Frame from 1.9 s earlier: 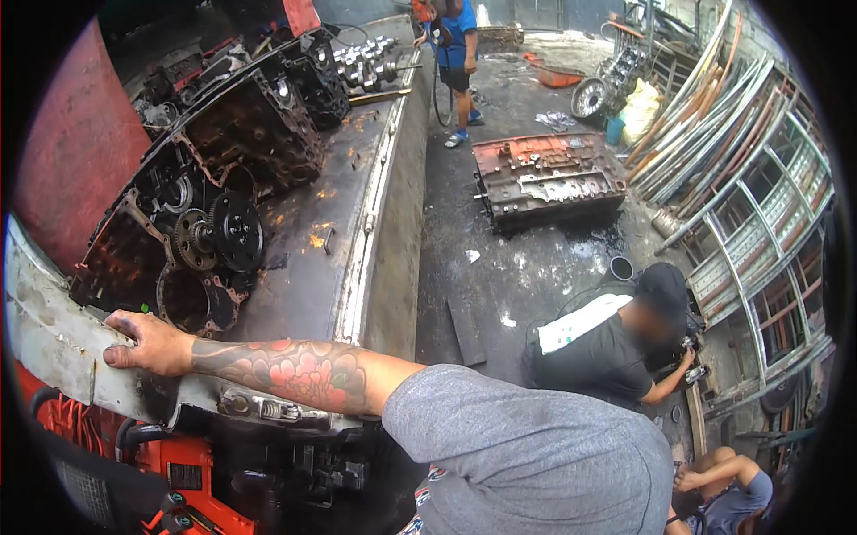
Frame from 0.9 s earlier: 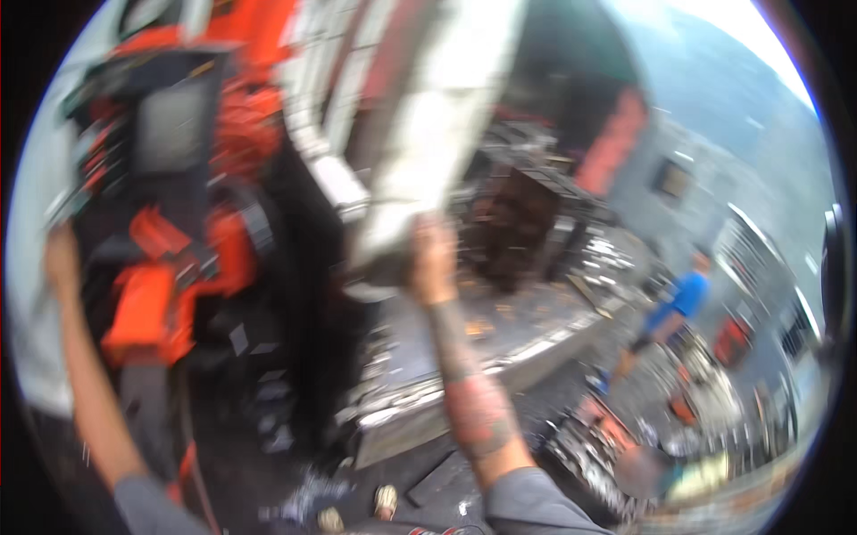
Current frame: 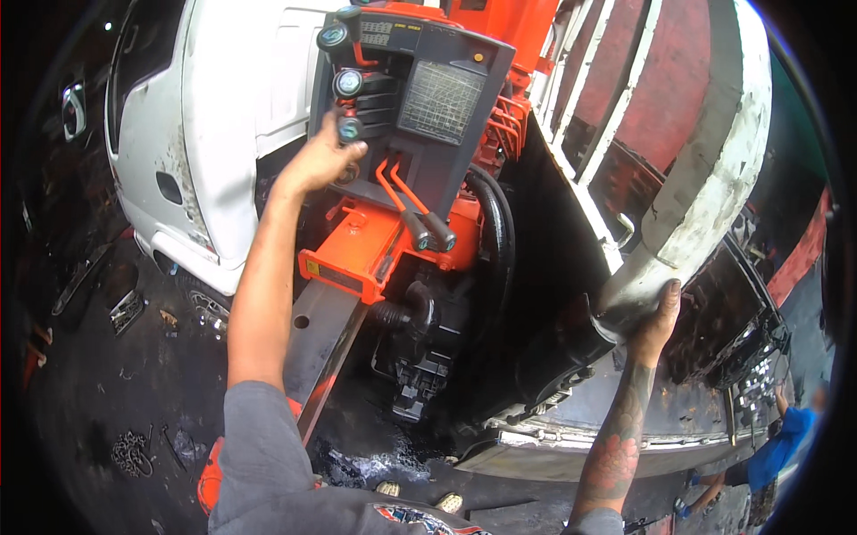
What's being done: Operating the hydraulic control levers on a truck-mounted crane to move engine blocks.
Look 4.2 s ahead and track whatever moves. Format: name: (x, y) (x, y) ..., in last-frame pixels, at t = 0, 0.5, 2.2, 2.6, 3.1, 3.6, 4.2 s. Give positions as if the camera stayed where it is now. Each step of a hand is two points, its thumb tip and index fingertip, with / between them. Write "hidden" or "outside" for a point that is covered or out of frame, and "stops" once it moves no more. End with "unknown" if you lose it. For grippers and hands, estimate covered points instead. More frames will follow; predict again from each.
left hand: (370, 145)/(343, 112) (394, 158)/(386, 120) (399, 130)/(391, 100) (459, 145)/(439, 117) (482, 191)/(471, 160) (160, 337)/(162, 290) (75, 378)/(82, 359)
right hand: (677, 283)/(663, 262) (651, 276)/(648, 253) (648, 257)/(646, 240) (685, 283)/(684, 269) (674, 265)/(687, 246) (666, 249)/(675, 235) (462, 215)/(506, 206)

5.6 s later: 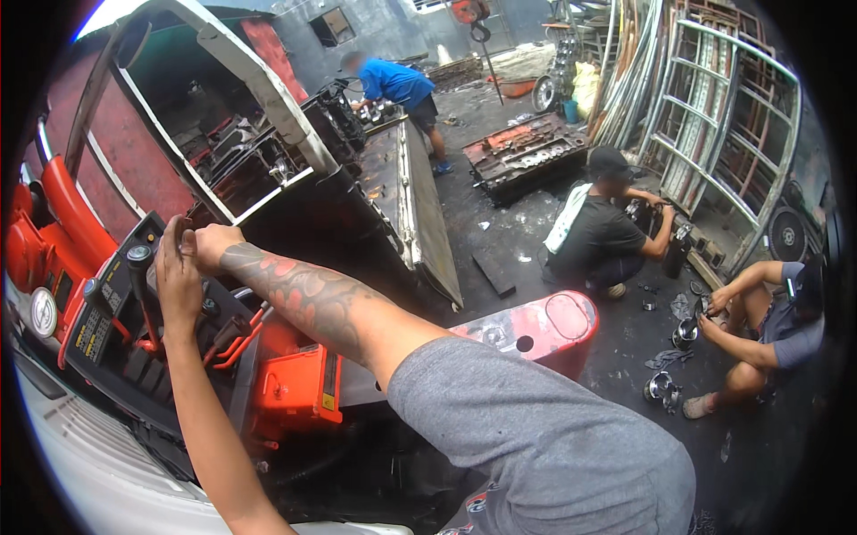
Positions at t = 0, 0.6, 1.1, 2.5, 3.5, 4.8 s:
left hand: (185, 237)/(180, 222) (181, 221)/(187, 225) (182, 225)/(190, 225) (181, 223)/(187, 235) (182, 222)/(187, 232) (193, 222)/(197, 230)
right hand: (192, 258)/(199, 252) (429, 265)/(422, 228) (551, 290)/(556, 274) (550, 300)/(554, 294) stops

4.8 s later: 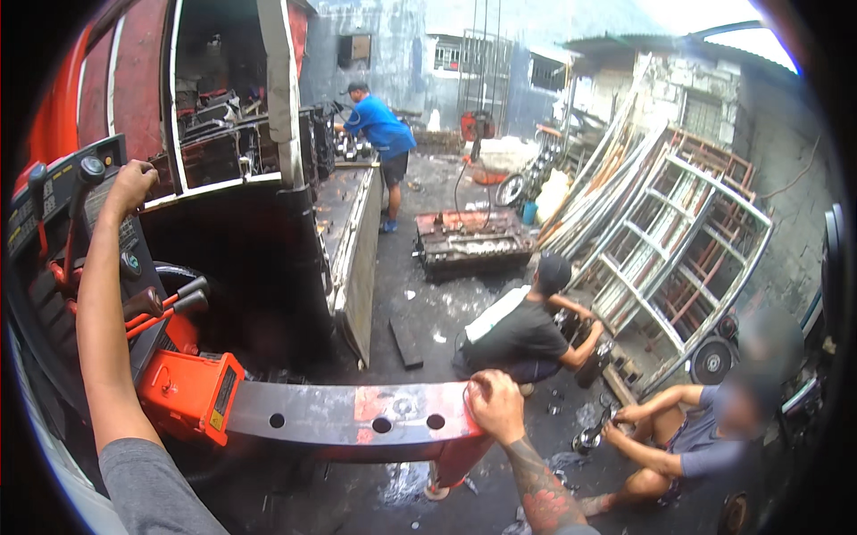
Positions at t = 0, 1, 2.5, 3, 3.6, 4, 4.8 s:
left hand: (152, 169)/(152, 179) (154, 167)/(153, 174) (158, 170)/(157, 172) stops

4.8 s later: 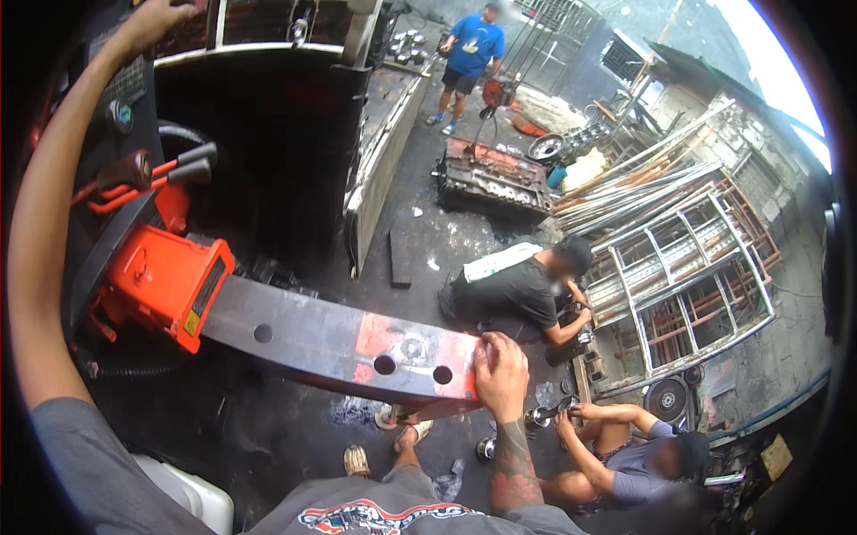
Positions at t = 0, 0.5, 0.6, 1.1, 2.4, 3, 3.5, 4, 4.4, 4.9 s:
left hand: (195, 6)/(195, 9) (190, 20)/(190, 25) (190, 21)/(190, 26) (201, 18)/(199, 27) (200, 73)/(196, 67) (196, 65)/(193, 59) (195, 66)/(190, 59) (194, 68)/(189, 61) (191, 67)/(187, 59) (194, 64)/(190, 54)

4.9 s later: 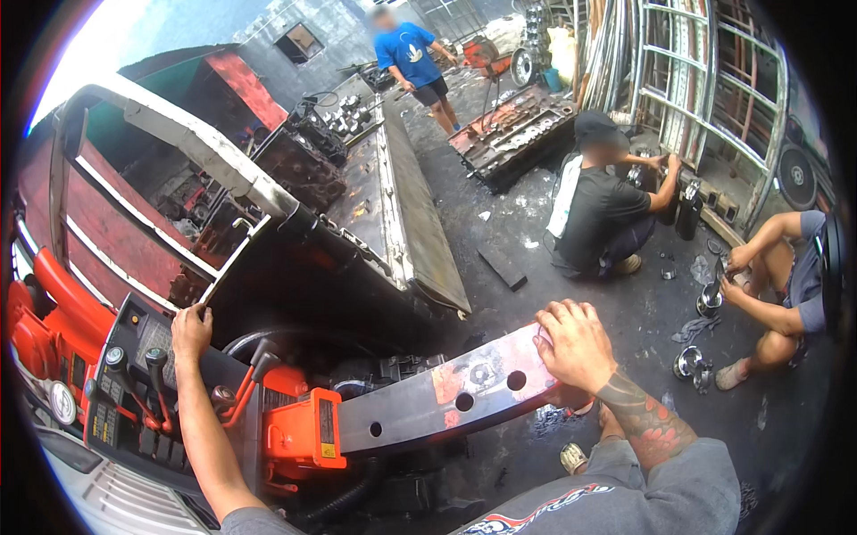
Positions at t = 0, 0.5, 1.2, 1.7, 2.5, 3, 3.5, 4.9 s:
left hand: (207, 312)/(200, 307) (207, 313)/(201, 309) (216, 323)/(209, 320) (179, 322)/(170, 312) (177, 300)/(173, 304) (174, 296)/(170, 298) (177, 293)/(174, 295) (163, 294)/(163, 300)

